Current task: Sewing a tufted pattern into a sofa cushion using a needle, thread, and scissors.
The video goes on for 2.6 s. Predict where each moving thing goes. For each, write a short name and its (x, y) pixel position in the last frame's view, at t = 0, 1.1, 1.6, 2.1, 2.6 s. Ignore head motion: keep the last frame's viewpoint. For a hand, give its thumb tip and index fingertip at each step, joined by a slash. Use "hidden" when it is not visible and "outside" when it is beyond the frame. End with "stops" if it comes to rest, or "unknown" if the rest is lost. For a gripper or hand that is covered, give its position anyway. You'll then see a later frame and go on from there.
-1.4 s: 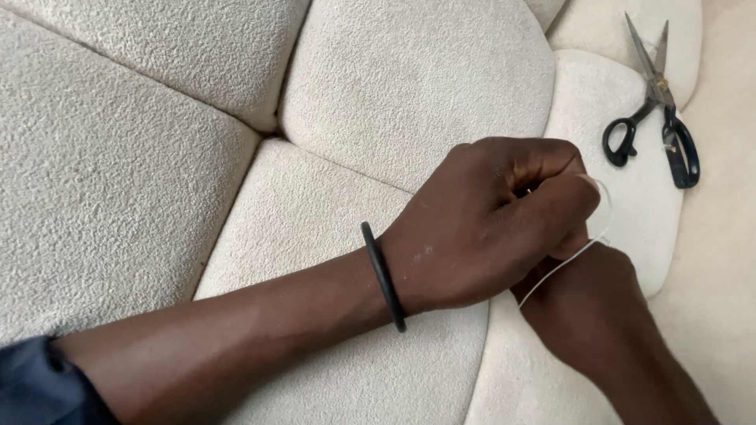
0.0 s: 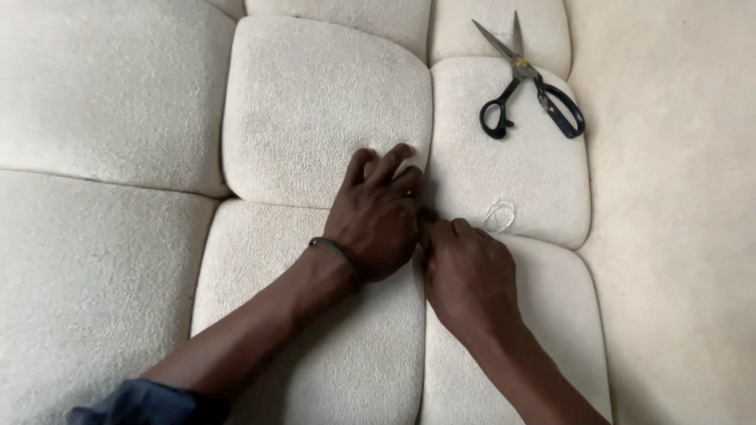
white thread with needle: (500, 216) hidden (425, 232) stops
left hand: (416, 216)/(410, 215) (430, 189)/(421, 179) (431, 173)/(427, 172) (434, 186)/(432, 182) (429, 156)/(422, 170)
right hand: (433, 256)/(437, 249) (452, 240)/(449, 217) (457, 187)/(441, 176) (451, 203)/(451, 174) (453, 184)/(441, 167)

